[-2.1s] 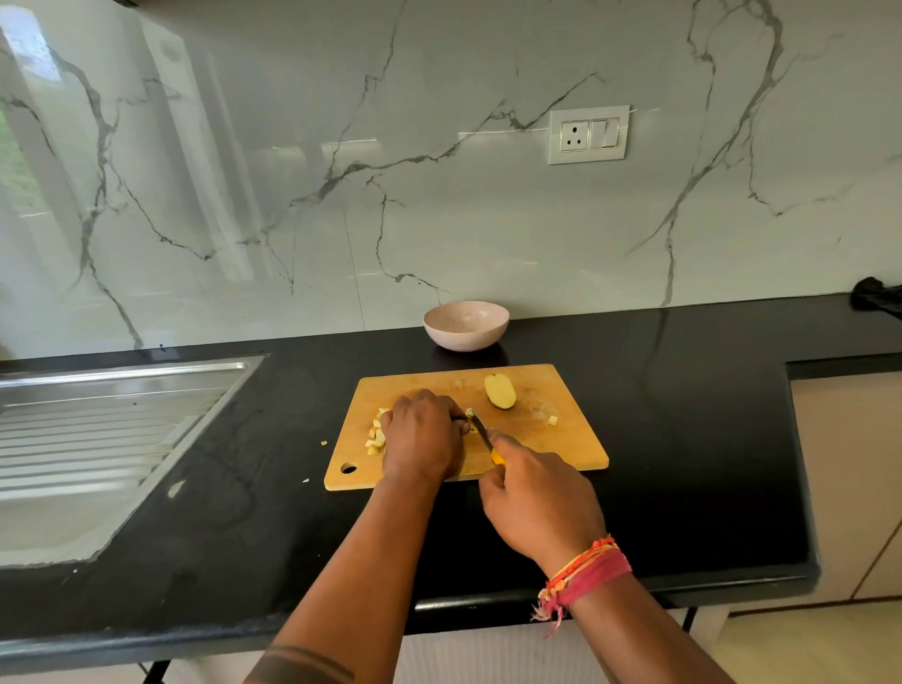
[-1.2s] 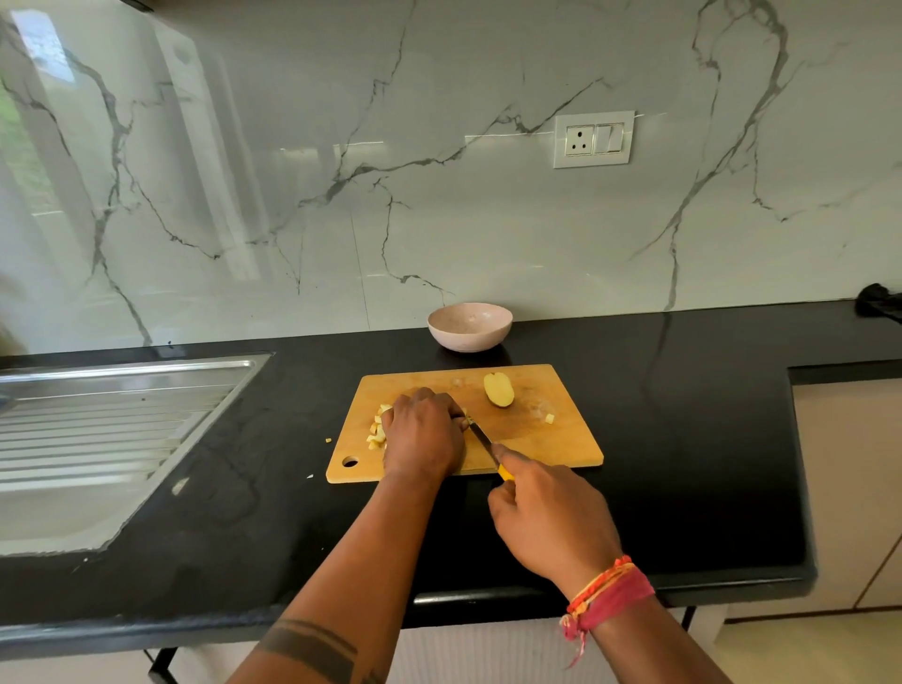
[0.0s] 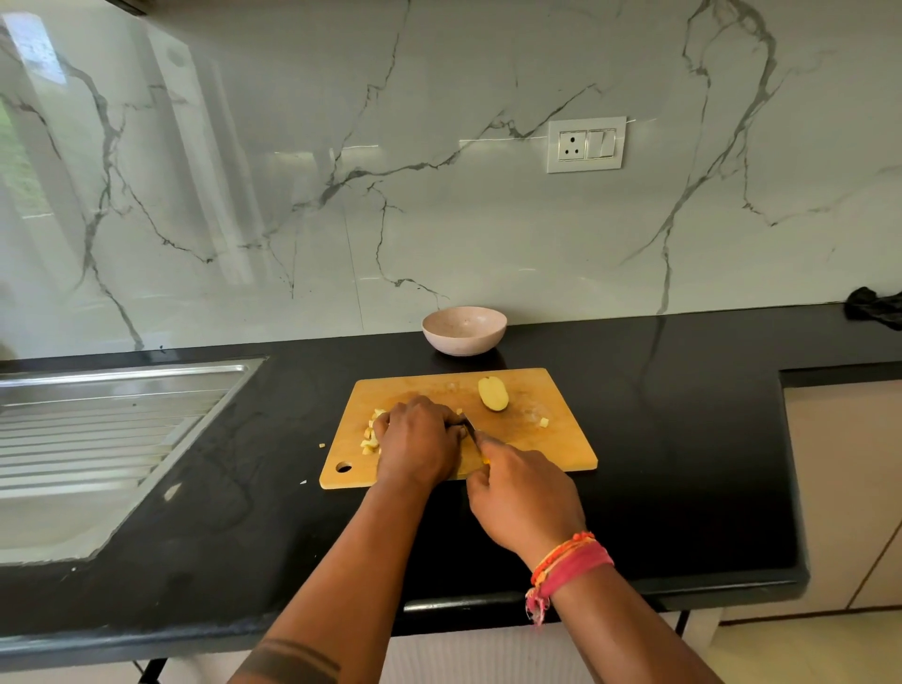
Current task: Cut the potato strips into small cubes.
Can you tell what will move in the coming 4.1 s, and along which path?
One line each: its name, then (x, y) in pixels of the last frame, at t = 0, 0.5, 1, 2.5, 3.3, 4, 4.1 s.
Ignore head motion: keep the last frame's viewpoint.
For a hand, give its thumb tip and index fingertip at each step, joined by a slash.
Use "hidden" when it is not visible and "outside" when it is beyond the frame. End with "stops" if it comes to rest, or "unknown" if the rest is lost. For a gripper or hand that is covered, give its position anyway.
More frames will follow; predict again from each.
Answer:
small knife with yellow handle: (476, 440) (484, 447) (477, 450) (474, 433) (530, 361) (521, 394) (524, 399)
potato half: (493, 394) (493, 394) (493, 394) (493, 394) (497, 404) (499, 412) (496, 414)
left hand: (457, 417)/(460, 414) (458, 425)/(456, 419) (452, 417)/(451, 416) (437, 427)/(448, 403) (505, 386)/(477, 360) (500, 410)/(495, 391) (498, 412)/(489, 390)
right hand: (475, 458)/(470, 415) (487, 468)/(481, 418) (485, 472)/(473, 426) (469, 446)/(474, 406) (532, 376)/(534, 349) (522, 406)/(526, 385) (520, 412)/(524, 381)

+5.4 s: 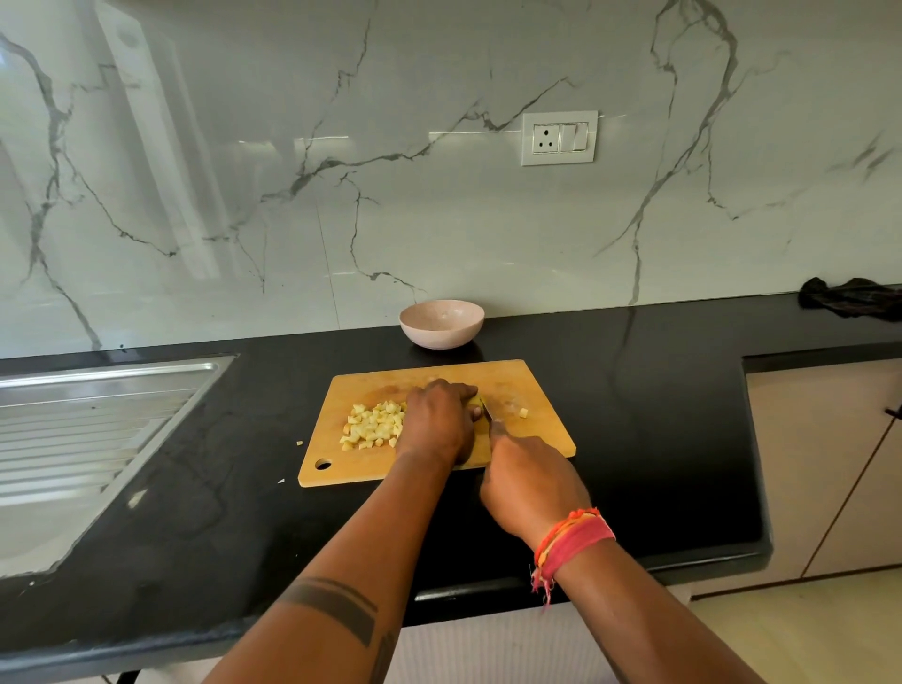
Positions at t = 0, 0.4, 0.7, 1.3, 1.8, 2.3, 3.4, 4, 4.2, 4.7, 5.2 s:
small knife with yellow handle: (492, 422) (502, 428) (483, 402) (479, 416) (495, 410) (467, 392) (464, 390) (488, 416) (471, 401) (465, 409) (476, 411)
left hand: (474, 397)/(471, 379) (475, 401)/(470, 380) (469, 401)/(472, 382) (466, 401)/(469, 386) (464, 399)/(467, 382) (454, 405)/(464, 401) (449, 405)/(462, 402) (454, 400)/(460, 395) (454, 402)/(461, 401) (448, 402)/(457, 400) (449, 403)/(455, 397)
right hand: (499, 459)/(496, 411) (504, 450)/(502, 405) (487, 420)/(486, 380) (484, 444)/(480, 429) (498, 429)/(494, 390) (474, 416)/(469, 405) (473, 423)/(467, 408) (497, 444)/(488, 406) (479, 427)/(471, 396) (470, 442)/(468, 427) (484, 441)/(477, 407)

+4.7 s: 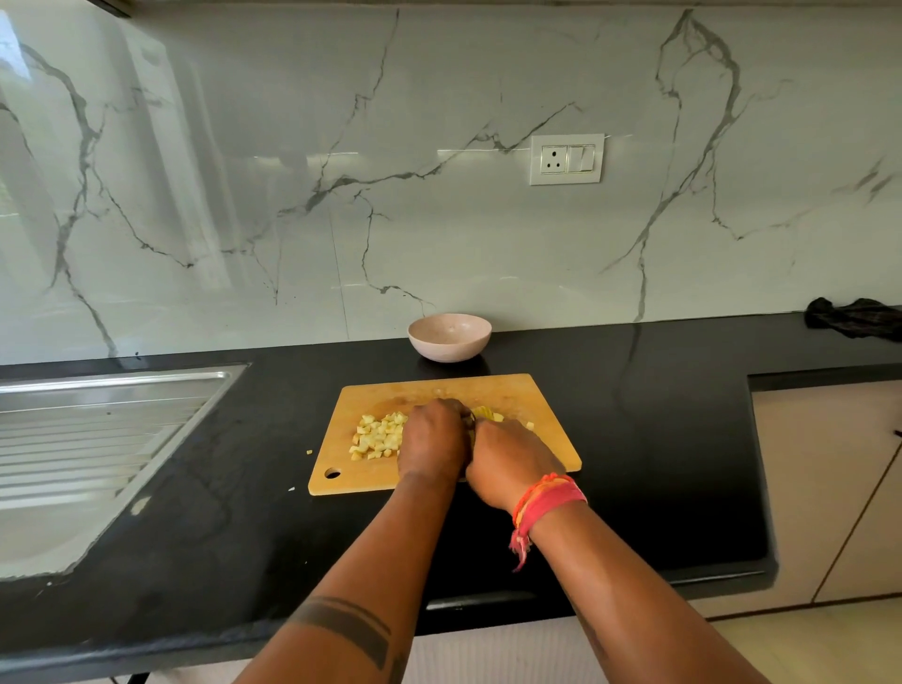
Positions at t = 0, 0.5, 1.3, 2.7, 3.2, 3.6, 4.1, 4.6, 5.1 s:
small knife with yellow handle: (472, 422) (484, 423) (487, 446) (465, 425) (477, 445) (505, 451) (517, 455) (509, 453) (497, 458)
left hand: (456, 414)/(464, 412) (457, 415)/(462, 409) (456, 415)/(459, 411) (447, 417)/(450, 424) (447, 416)/(450, 418) (467, 422)/(464, 410) (460, 431)/(462, 413) (461, 430)/(460, 420) (462, 430)/(458, 422)
right hand: (477, 454)/(475, 439) (492, 453)/(484, 419) (499, 477)/(489, 444) (476, 451)/(466, 435) (497, 477)/(481, 457) (513, 463)/(496, 430) (522, 464)/(507, 421) (515, 464)/(501, 420) (500, 466)/(490, 425)

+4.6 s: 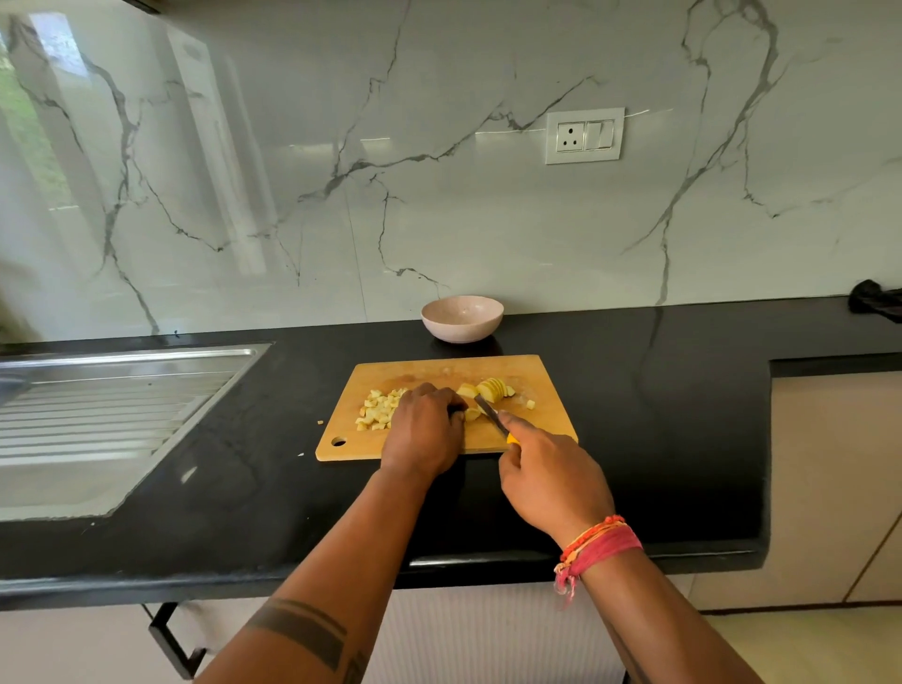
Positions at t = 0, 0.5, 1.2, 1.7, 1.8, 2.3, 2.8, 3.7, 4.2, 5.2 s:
small knife with yellow handle: (502, 427) (490, 432) (482, 431) (473, 424) (467, 418) (481, 434) (468, 428) (453, 415) (503, 429) (497, 433)
potato slice: (483, 408) (483, 408) (483, 408) (483, 408) (483, 408) (483, 408) (483, 408) (483, 408) (477, 412) (465, 415)
left hand: (461, 406)/(461, 397) (461, 406)/(459, 398) (461, 405)/(459, 401) (456, 409)/(456, 403) (455, 408)/(456, 403) (455, 411)/(454, 406) (452, 409)/(451, 405) (440, 388)/(445, 381) (470, 411)/(479, 399) (463, 407)/(464, 398)
right hand: (506, 438)/(495, 395) (492, 439)/(485, 400) (487, 456)/(481, 418) (473, 441)/(470, 404) (469, 438)/(464, 410) (479, 452)/(477, 407) (470, 449)/(461, 419) (464, 434)/(459, 402) (506, 437)/(502, 404) (497, 443)/(493, 402)

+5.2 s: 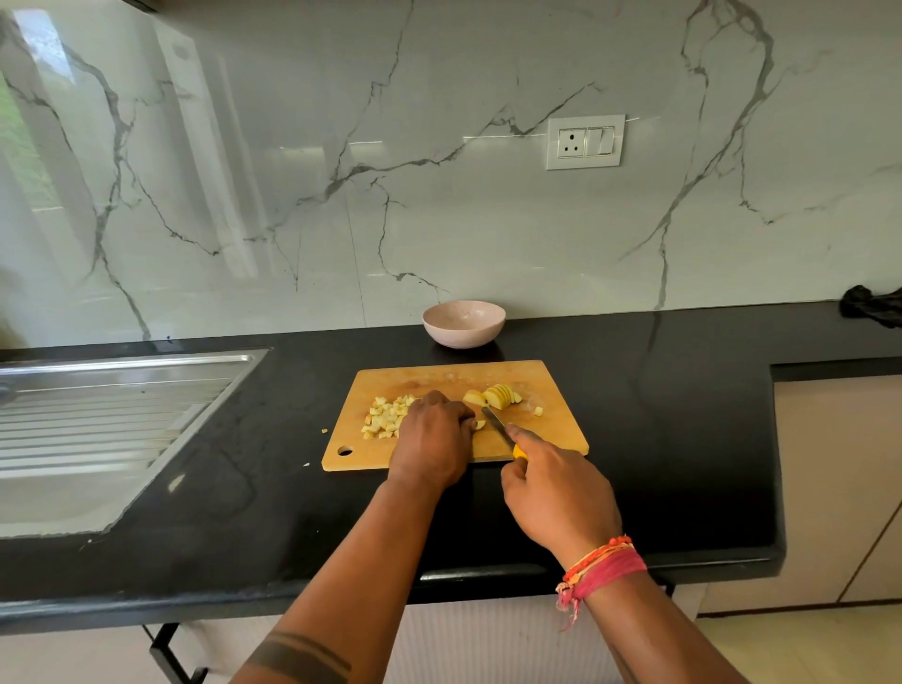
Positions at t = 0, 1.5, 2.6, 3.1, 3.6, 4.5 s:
small knife with yellow handle: (509, 441) (472, 428) (481, 439) (482, 437) (521, 438) (495, 451)
right hand: (510, 451)/(504, 410) (473, 451)/(474, 406) (487, 468)/(481, 416) (489, 468)/(482, 418) (523, 449)/(515, 414) (494, 463)/(485, 425)

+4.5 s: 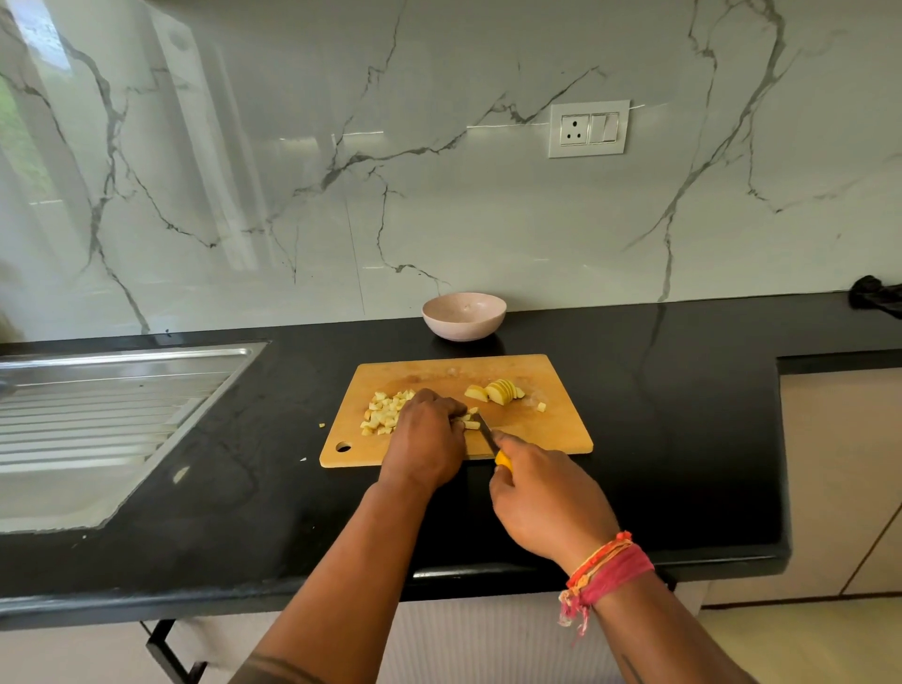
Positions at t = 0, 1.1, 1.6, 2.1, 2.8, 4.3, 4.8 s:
small knife with yellow handle: (493, 446) (500, 441) (481, 435) (472, 429) (478, 434) (497, 441) (432, 419)
left hand: (456, 416)/(462, 398) (457, 419)/(460, 395) (453, 413)/(463, 401) (453, 414)/(461, 403) (450, 411)/(450, 396) (448, 399)/(448, 396) (412, 386)/(422, 377)
right hand: (493, 458)/(484, 419) (500, 452)/(498, 411) (482, 447)/(480, 407) (469, 450)/(465, 411) (478, 449)/(473, 402) (496, 456)/(492, 405) (433, 450)/(429, 426)

